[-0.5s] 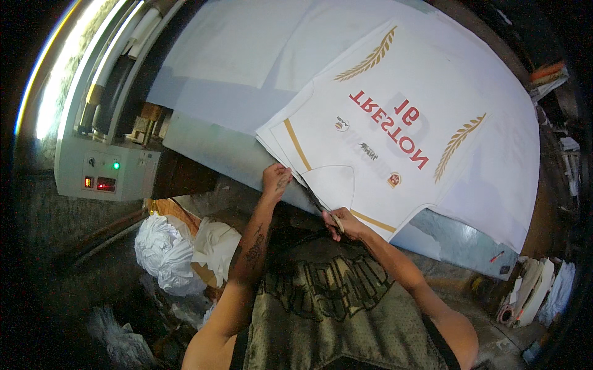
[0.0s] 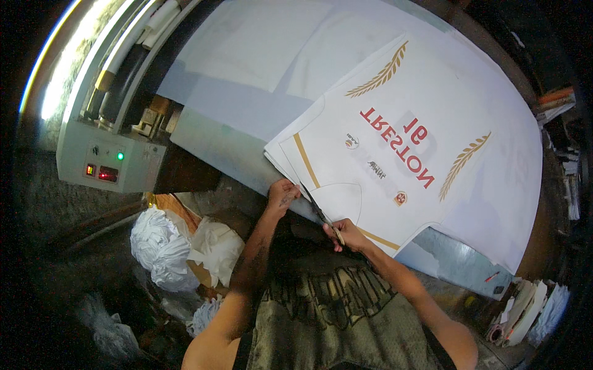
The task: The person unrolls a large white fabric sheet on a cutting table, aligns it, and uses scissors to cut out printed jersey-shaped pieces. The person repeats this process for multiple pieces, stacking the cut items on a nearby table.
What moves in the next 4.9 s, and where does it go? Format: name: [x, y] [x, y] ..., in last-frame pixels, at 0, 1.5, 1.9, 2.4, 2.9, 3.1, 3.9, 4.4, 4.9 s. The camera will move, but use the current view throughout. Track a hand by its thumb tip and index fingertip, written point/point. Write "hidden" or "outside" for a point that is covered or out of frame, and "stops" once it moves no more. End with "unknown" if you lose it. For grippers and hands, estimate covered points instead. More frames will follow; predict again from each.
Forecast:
white printed jersey sheet (TRESTON 16): [394, 153] [396, 147] [398, 146] [399, 149] [399, 141] [399, 123] [399, 123] [399, 123] [394, 111]
large black scissors: [323, 217] [423, 252] [428, 246] [295, 238] [294, 210] [317, 180] [268, 136] [266, 144] [267, 140]
left hand: [298, 186]/[298, 185] [301, 176]/[303, 174] [305, 173]/[306, 170] [307, 182]/[307, 181] [305, 184]/[305, 183] [302, 187]/[302, 186] [191, 229]/[181, 233] [157, 41]/[146, 33] [167, 1]/outside
right hand: [322, 223]/[333, 237] [405, 249]/[405, 255] [411, 249]/[411, 255] [304, 252]/[284, 263] [292, 215]/[283, 231] [320, 181]/[313, 202] [277, 151]/[286, 143] [277, 162]/[284, 150] [371, 192]/[376, 217]

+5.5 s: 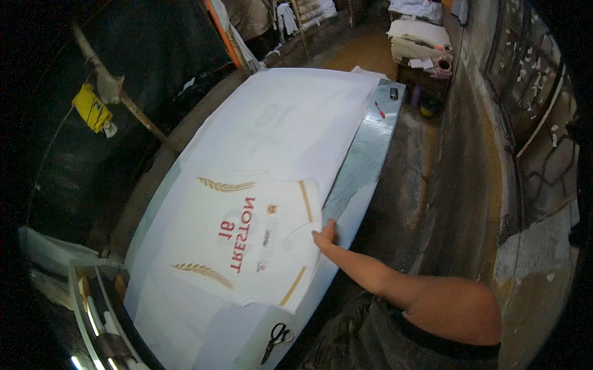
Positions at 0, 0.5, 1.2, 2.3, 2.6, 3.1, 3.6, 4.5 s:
white printed jersey sheet (TRESTON 16): [243, 236] [245, 231] [249, 225] [292, 141] [289, 139] [289, 139] [289, 139] hidden
curled cream paper sheet: [162, 342] [166, 285] [193, 212] [240, 55] [258, 47] [312, 44] [374, 27] [413, 30]
left hand: outside outside [252, 304]/[262, 331] [319, 49]/[326, 41] [317, 36]/[306, 34] [321, 26]/[308, 26] [373, 20]/[367, 21] [411, 40]/[407, 39]
right hand: [316, 234]/[328, 225] [311, 229]/[321, 224] [304, 195]/[307, 193] [317, 91]/[314, 91] [357, 88]/[352, 81] [377, 97]/[370, 91] [398, 26]/[390, 25] [441, 50]/[445, 51]

